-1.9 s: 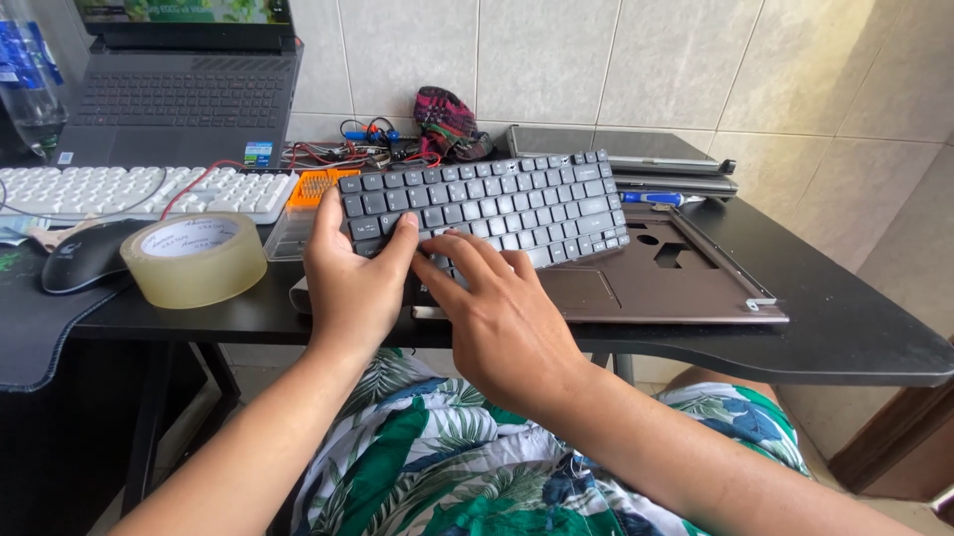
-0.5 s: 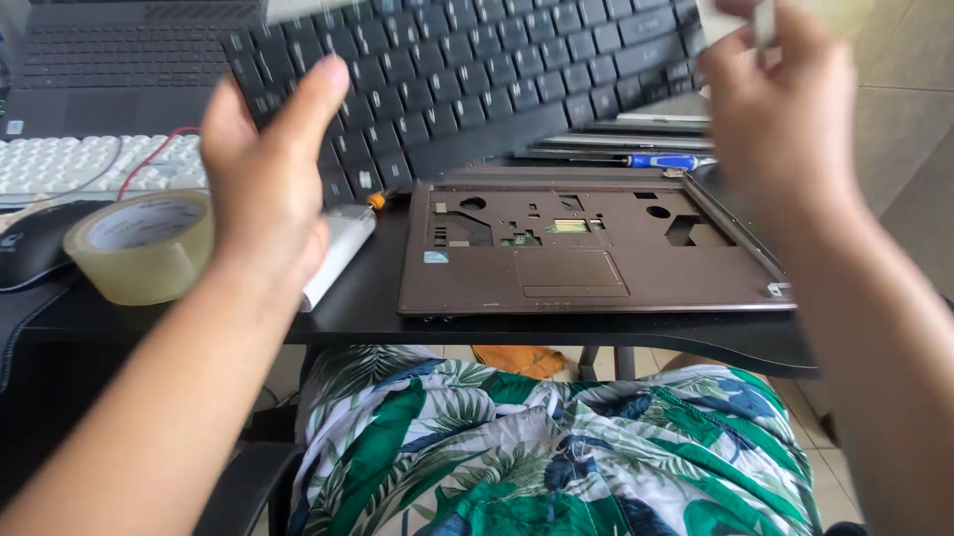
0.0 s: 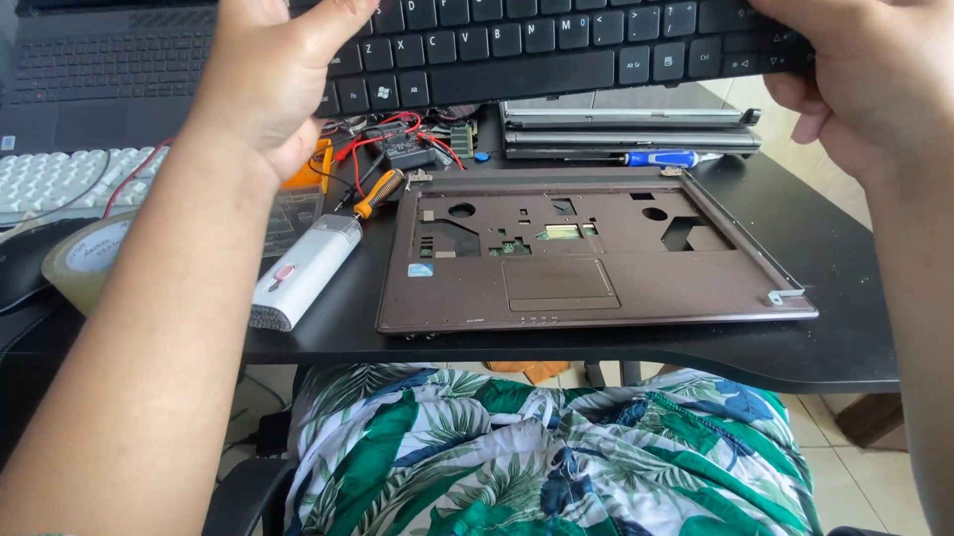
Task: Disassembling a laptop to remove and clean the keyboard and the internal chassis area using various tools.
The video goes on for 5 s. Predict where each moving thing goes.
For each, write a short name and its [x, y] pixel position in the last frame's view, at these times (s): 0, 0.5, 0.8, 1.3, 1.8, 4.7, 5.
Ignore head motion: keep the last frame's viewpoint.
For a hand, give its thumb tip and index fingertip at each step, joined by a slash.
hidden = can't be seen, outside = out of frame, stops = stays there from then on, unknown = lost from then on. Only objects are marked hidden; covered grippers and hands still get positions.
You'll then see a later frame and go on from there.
black laptop keyboard with silver back: [544, 33] [586, 0] outside [576, 77] [605, 74] [661, 60] [496, 72]
small pink and white cleaning pen: [809, 125] [829, 156] [841, 175] [863, 209] [877, 220] hidden hidden
left hand: [381, 5]/outside outside [348, 33]/outside [363, 29]/outside [406, 72]/outside [614, 173]/outside [496, 56]/[487, 52]

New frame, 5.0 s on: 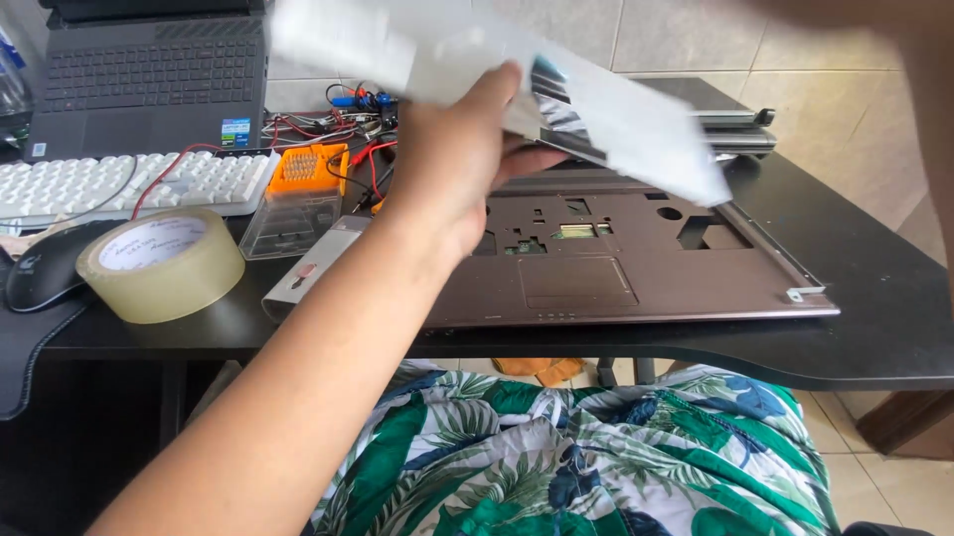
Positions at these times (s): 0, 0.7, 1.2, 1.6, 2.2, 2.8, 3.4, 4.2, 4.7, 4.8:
black laptop keyboard with silver back: [514, 86] [549, 232] [563, 249] stops
white cleaning brush: [317, 268] [317, 268] [323, 249] [311, 211] [292, 197] [433, 118] [435, 171] [429, 173] [475, 167] [487, 169]
small pink and white cleaning pen: hidden [701, 255] [724, 211] [836, 168] [610, 162] hidden hidden hidden hidden hidden
left hand: [515, 74]/[506, 68] [309, 169]/[330, 156] [330, 276]/[315, 251] [317, 244]/[275, 245] [309, 216]/[262, 258] [451, 178]/[381, 73] [432, 291]/[408, 216] [434, 293]/[409, 232] stops

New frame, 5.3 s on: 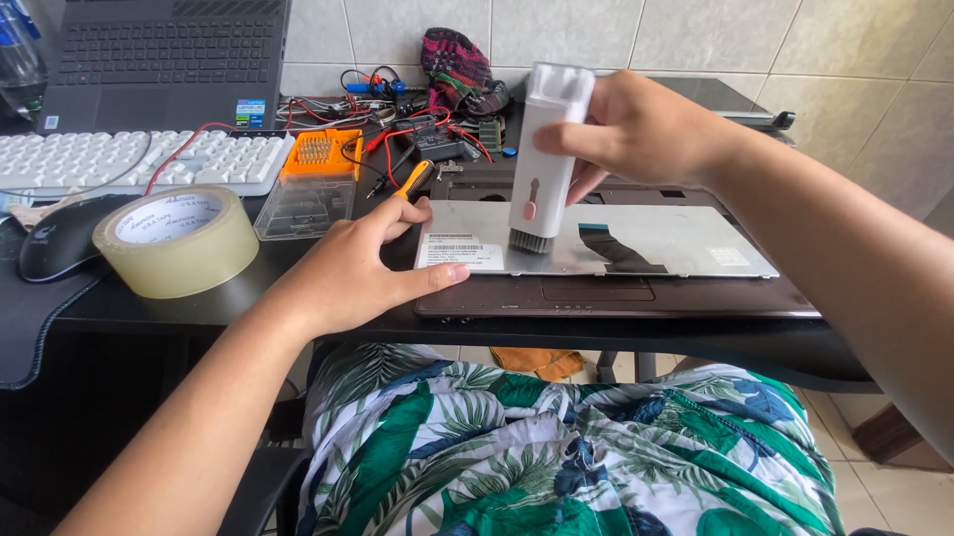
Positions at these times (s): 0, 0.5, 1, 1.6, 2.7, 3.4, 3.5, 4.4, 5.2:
white cleaning brush: [547, 158] [580, 165] [558, 167] [584, 140] [599, 147] [621, 145] [633, 157] [719, 158] [727, 170]
left hand: [460, 276]/[430, 222] [462, 275]/[433, 224] [497, 265]/[466, 226] [492, 270]/[465, 225] [494, 270]/[465, 231] [492, 271]/[464, 233] [491, 272]/[463, 233] [488, 272]/[460, 230] [489, 269]/[462, 225]
right hand: [535, 148]/[539, 163] [566, 146]/[567, 165] [555, 148]/[556, 168] [576, 140]/[571, 163] [588, 132]/[588, 165] [613, 140]/[625, 157] [622, 143]/[627, 167] [709, 157]/[709, 184] [718, 161]/[723, 186]

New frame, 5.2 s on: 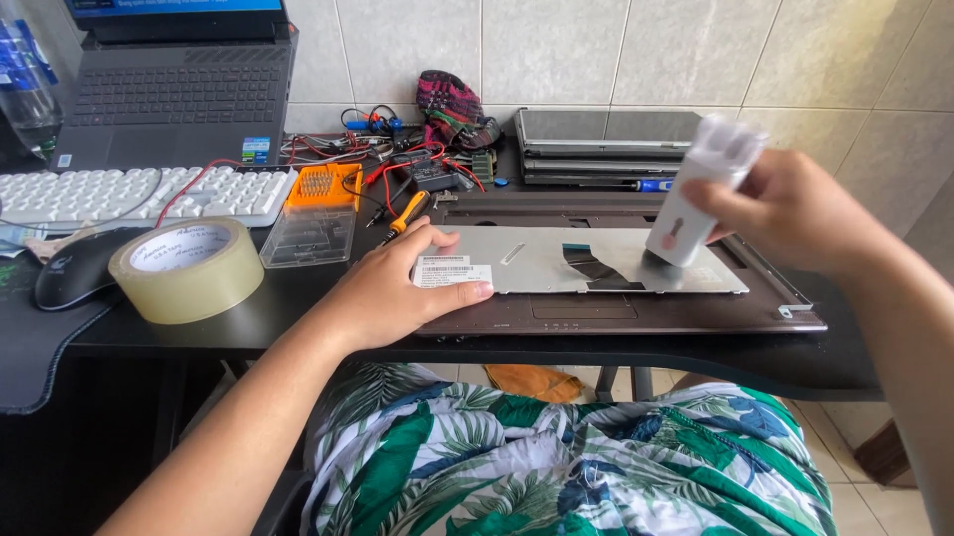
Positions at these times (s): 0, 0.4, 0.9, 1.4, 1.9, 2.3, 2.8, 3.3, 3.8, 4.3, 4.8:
white cleaning brush: [701, 197] [709, 185] [706, 188] [715, 193] [706, 196] [711, 196] [720, 202] [728, 198] [731, 204] [739, 195] [741, 193]
right hand: [692, 189]/[699, 211] [698, 186]/[709, 208] [700, 180]/[710, 217] [713, 176]/[709, 212] [703, 180]/[692, 214] [710, 178]/[696, 211] [720, 179]/[710, 216] [719, 173]/[714, 208] [709, 185]/[710, 216] [712, 181]/[718, 213] [715, 178]/[719, 214]

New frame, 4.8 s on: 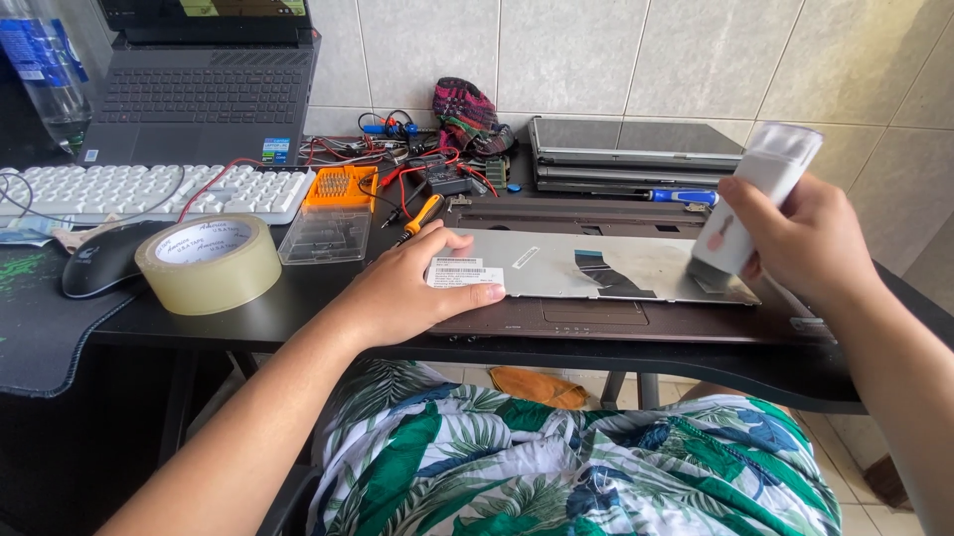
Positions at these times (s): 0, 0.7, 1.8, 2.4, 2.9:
white cleaning brush: [751, 205] [749, 210] [749, 200] [774, 209] [748, 217]
right hand: [726, 190]/[729, 225] [725, 193]/[724, 228] [726, 187]/[722, 208] [754, 191]/[755, 216] [732, 191]/[731, 226]

